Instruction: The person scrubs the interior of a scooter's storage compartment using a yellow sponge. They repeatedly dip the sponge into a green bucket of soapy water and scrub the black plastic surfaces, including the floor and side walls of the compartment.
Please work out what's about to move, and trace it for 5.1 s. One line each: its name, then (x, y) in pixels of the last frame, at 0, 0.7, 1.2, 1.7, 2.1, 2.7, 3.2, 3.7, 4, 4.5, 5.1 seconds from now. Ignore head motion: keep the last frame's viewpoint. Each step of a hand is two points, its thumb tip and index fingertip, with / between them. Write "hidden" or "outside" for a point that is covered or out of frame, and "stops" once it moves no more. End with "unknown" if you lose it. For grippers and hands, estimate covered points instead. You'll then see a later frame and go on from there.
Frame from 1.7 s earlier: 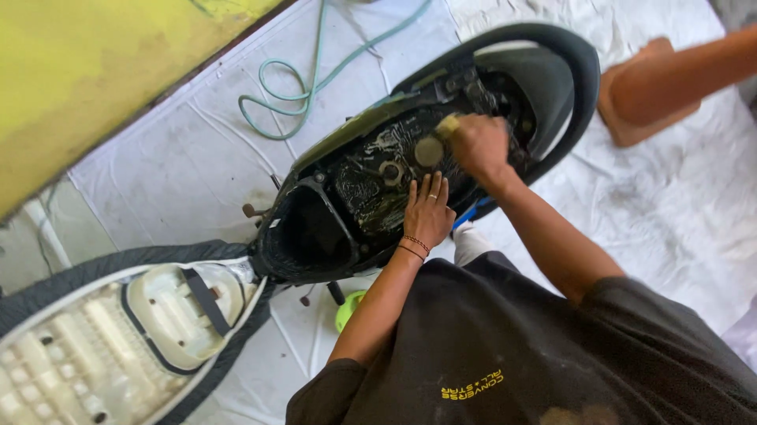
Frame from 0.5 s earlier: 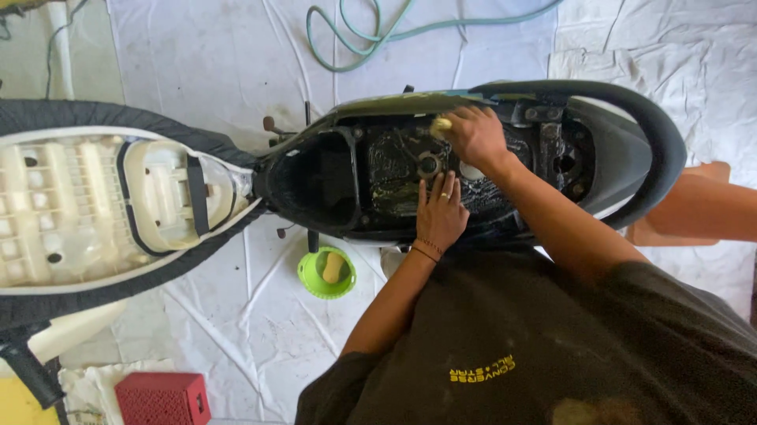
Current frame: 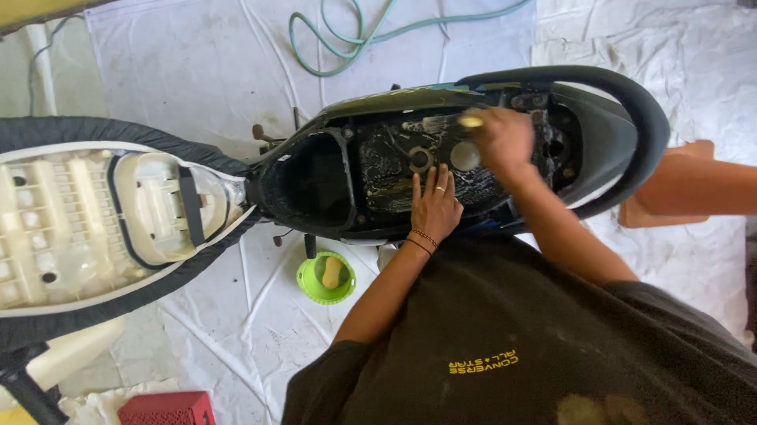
yellow-handled brush: (466, 122) (465, 125) (482, 188) (515, 132) (461, 123) (509, 154) (462, 194) (471, 197) (437, 226) (437, 220) (434, 159)
left hand: (455, 198)/(452, 172) (452, 201)/(449, 173) (452, 205)/(449, 178) (449, 212)/(445, 185) (445, 216)/(439, 190) (439, 221)/(439, 195) (434, 221)/(433, 197) (417, 225)/(409, 197) (415, 227)/(411, 196) (413, 232)/(418, 200) (412, 234)/(414, 201)
right hand: (473, 125)/(472, 116) (466, 128)/(469, 127) (491, 183)/(494, 180) (510, 138)/(517, 143) (478, 132)/(482, 133) (508, 159)/(515, 151) (471, 195)/(476, 190) (473, 195)/(479, 213) (443, 212)/(444, 224) (439, 213)/(438, 206) (442, 167)/(445, 165)

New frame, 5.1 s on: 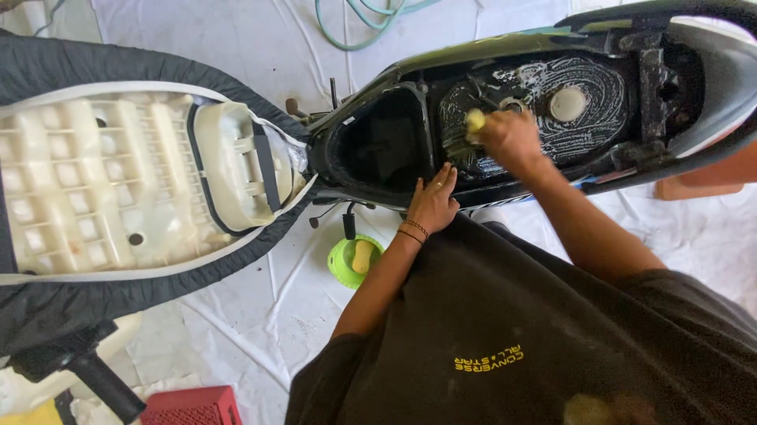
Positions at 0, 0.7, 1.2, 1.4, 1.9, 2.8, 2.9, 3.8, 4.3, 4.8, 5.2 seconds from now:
yellow-handled brush: (475, 123) (425, 98) (419, 106) (433, 73) (424, 163) (496, 161) (534, 159) (643, 94) (638, 94) (651, 44) (640, 108)
left hand: (453, 201)/(454, 167) (447, 205)/(450, 165) (450, 209)/(451, 167) (450, 209)/(452, 166) (450, 206)/(458, 173) (448, 173)/(462, 153) (462, 181)/(475, 158) (589, 187)/(580, 146) (656, 164)/(626, 112) (655, 173)/(632, 109) (657, 168)/(632, 113)
right hand: (483, 132)/(488, 129) (445, 108)/(454, 108) (442, 110)/(445, 114) (448, 80)/(454, 81) (439, 160)/(440, 159) (501, 167)/(503, 163) (533, 165)/(540, 164) (648, 109)/(652, 110) (647, 111)/(658, 107) (656, 49)/(648, 40) (643, 107)/(643, 97)

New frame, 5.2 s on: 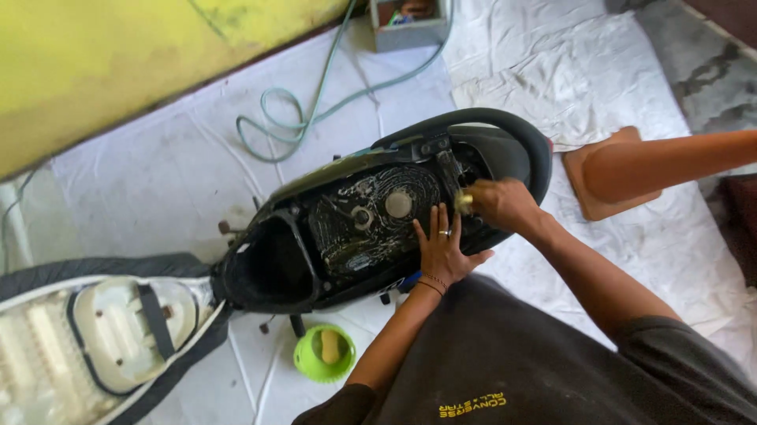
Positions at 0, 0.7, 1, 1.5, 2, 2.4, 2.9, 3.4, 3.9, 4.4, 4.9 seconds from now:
yellow-handled brush: (466, 202) (463, 147) (453, 148) (469, 158) (465, 199) (487, 195) (488, 207) (478, 189) (471, 199) (463, 145) (451, 159)
left hand: (491, 252)/(457, 211) (495, 255)/(460, 210) (494, 255)/(458, 207) (497, 256)/(461, 209) (498, 256)/(464, 210) (502, 256)/(442, 205) (503, 255)/(437, 206) (503, 257)/(439, 205) (505, 258)/(442, 207) (503, 262)/(479, 214) (504, 262)/(483, 215)
right hand: (467, 201)/(465, 192) (463, 157)/(470, 153) (471, 156)/(469, 148) (480, 174)/(482, 164) (491, 207)/(489, 199) (499, 211)/(501, 201) (502, 217)/(504, 209) (483, 223)/(490, 206) (481, 233)/(492, 217) (476, 170)/(482, 161) (448, 156)/(439, 149)

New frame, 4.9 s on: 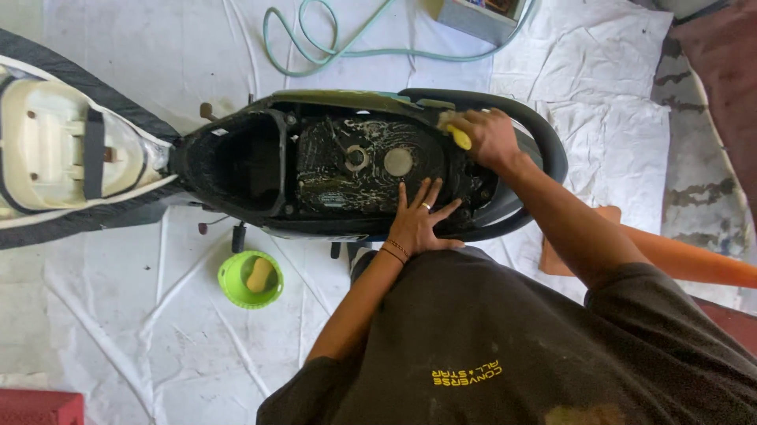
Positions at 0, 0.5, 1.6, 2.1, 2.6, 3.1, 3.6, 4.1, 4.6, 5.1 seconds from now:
yellow-handled brush: (457, 133) (471, 110) (453, 186) (437, 133) (396, 119) (381, 120) (455, 134) (391, 164) (462, 197) (394, 209)
left hand: (460, 247)/(460, 200) (462, 245)/(458, 199) (431, 214)/(423, 191) (416, 206)/(404, 190) (414, 197)/(398, 184) (413, 201)/(400, 189) (395, 212)/(386, 196) (382, 227)/(381, 204) (373, 224)/(370, 200) (372, 222)/(365, 198)
right hand: (456, 129)/(451, 120) (471, 123)/(475, 119) (448, 189)/(452, 181) (439, 145)/(451, 144) (402, 128)/(410, 128) (399, 129)/(405, 131) (455, 145)/(460, 143) (422, 182)/(425, 190) (446, 209)/(457, 211) (405, 213)/(410, 213)

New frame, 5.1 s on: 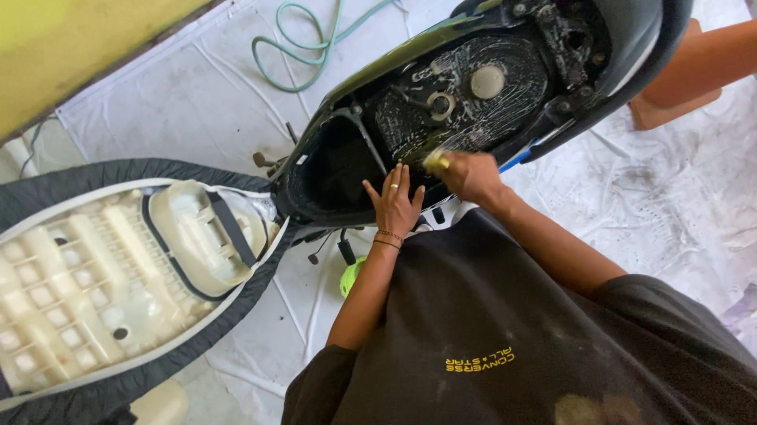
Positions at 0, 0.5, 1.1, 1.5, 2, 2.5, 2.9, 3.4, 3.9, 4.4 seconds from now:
yellow-handled brush: (438, 163) (389, 141) (418, 193) (401, 150) (373, 140) (368, 131) (376, 151) (392, 134) (368, 133) (370, 139)
left hand: (423, 185)/(406, 166) (423, 189)/(407, 166) (410, 193)/(391, 156) (422, 195)/(411, 166) (412, 178)/(397, 155) (413, 167)/(384, 152) (411, 163)/(383, 151) (396, 172)/(372, 162) (386, 190)/(372, 178) (377, 206)/(371, 194)
right hand: (451, 161)/(456, 159) (398, 150)/(400, 141) (424, 186)/(418, 179) (410, 155)/(406, 148) (394, 138)/(397, 136) (382, 126)/(374, 119) (386, 138)/(387, 135) (390, 134)/(400, 128) (383, 141)/(391, 140) (371, 153)/(379, 143)

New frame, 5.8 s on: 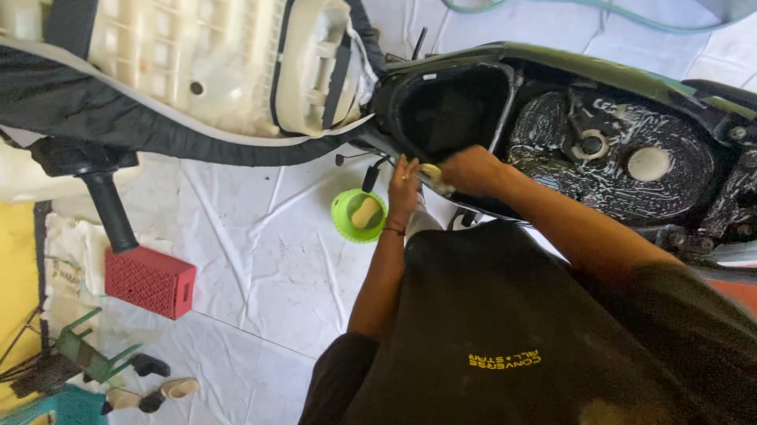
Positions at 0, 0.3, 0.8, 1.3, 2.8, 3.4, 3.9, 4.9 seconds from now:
yellow-handled brush: (434, 176) (399, 162) (361, 146) (381, 80) (469, 122) (437, 115) (419, 103) (418, 104)
left hand: (413, 182)/(400, 157) (379, 175)/(370, 153) (362, 166)/(355, 142) (365, 163)/(363, 139) (390, 127)/(389, 95) (380, 135)/(378, 105) (375, 135)/(372, 112) (371, 139)/(372, 115)
right hand: (446, 180)/(453, 180) (410, 158)/(414, 158) (374, 145)/(378, 146) (380, 100)/(390, 104) (451, 112)/(455, 123) (431, 104)/(428, 104) (409, 96)/(405, 104) (399, 106)/(395, 117)

